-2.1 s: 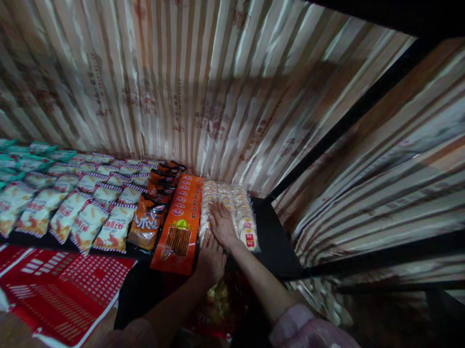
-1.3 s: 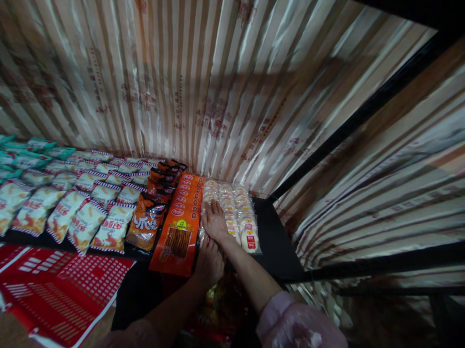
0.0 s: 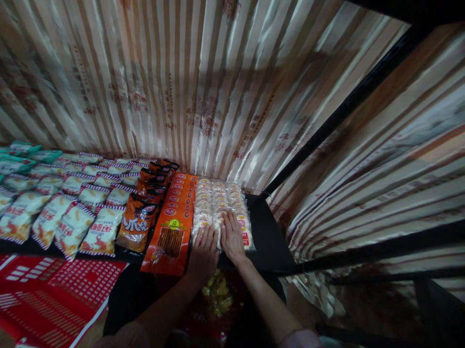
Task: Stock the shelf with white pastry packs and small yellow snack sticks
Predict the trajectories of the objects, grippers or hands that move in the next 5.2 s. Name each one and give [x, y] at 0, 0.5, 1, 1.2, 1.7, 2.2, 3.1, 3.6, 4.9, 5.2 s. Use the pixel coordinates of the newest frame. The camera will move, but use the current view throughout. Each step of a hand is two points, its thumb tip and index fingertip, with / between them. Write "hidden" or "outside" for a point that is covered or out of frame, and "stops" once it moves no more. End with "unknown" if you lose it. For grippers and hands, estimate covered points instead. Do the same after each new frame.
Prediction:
left hand: [219, 251]/[218, 231] [220, 251]/[220, 233] [229, 250]/[231, 239] [228, 249]/[229, 240] [227, 249]/[229, 239] [227, 249]/[229, 235] [226, 247]/[228, 233] [226, 249]/[227, 238] [226, 248]/[231, 232] [227, 248]/[230, 232]
right hand: [224, 226]/[223, 214] [222, 217]/[221, 206] [204, 212]/[204, 199] [200, 213]/[202, 200] stops

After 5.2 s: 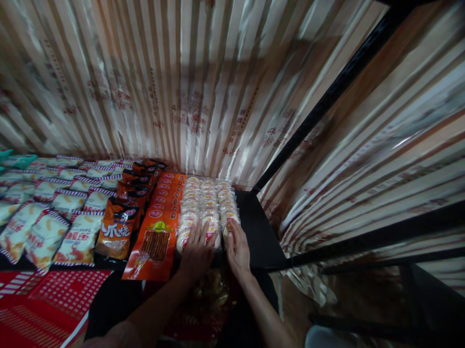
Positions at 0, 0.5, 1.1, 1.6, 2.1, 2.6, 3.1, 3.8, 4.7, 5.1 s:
right hand: [230, 235]/[228, 221] [232, 221]/[235, 211] [229, 220]/[233, 210] [231, 219]/[236, 209] [224, 204]/[225, 194] [223, 204]/[224, 194] [222, 201]/[224, 193] stops

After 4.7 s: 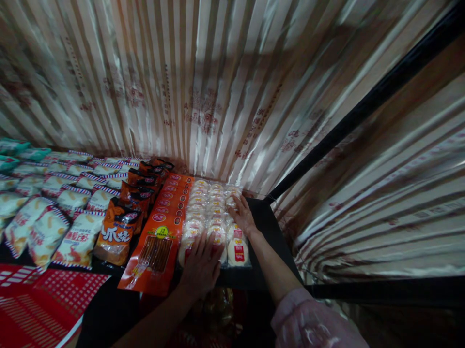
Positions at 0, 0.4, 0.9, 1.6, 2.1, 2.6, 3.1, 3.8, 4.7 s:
left hand: [221, 263]/[225, 244] [220, 263]/[224, 244] [219, 263]/[224, 244] [217, 263]/[222, 243] [217, 263]/[221, 242] [218, 265]/[220, 247] [217, 264]/[218, 251] [217, 265]/[218, 251] [216, 263]/[217, 246]

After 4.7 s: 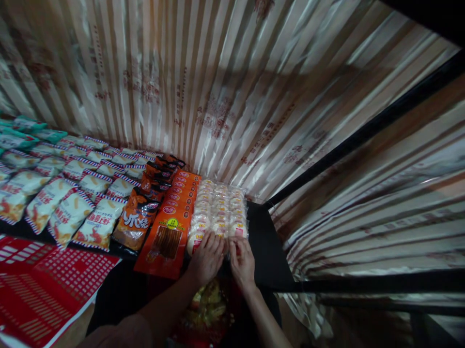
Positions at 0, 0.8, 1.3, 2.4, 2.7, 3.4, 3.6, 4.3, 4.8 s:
left hand: [223, 256]/[224, 241] [208, 255]/[211, 244] [192, 248]/[196, 239] [185, 242]/[185, 228] [186, 242]/[185, 228] [180, 236]/[182, 225] [180, 231]/[183, 222] [185, 228]/[187, 216] [186, 229]/[188, 216]
right hand: [232, 243]/[227, 239] [230, 260]/[223, 248] stops

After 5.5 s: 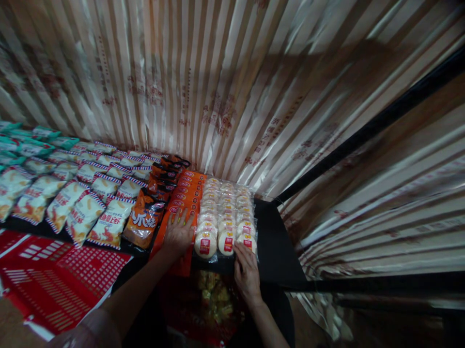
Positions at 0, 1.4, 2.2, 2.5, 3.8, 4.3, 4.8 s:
left hand: [192, 227]/[194, 214] [190, 227]/[192, 216] [187, 233]/[190, 223] [189, 243]/[192, 231] [187, 246]/[189, 232] [190, 251]/[192, 236] [192, 251]/[192, 237]
right hand: [239, 260]/[231, 246] [239, 259]/[231, 246] [240, 253]/[232, 240] [221, 220]/[212, 208] unknown

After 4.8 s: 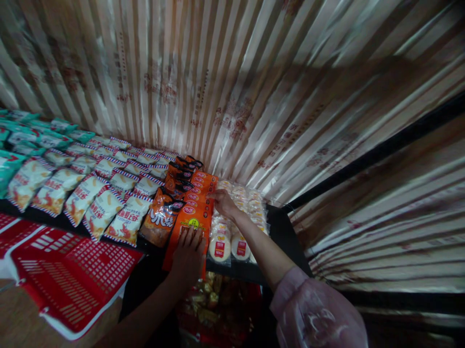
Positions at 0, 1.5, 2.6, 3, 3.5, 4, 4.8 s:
right hand: [213, 201]/[205, 201] [213, 207]/[205, 203] [206, 214]/[196, 206] [205, 214]/[196, 207] [206, 213]/[197, 206] [223, 205]/[214, 200] [233, 214]/[225, 209]

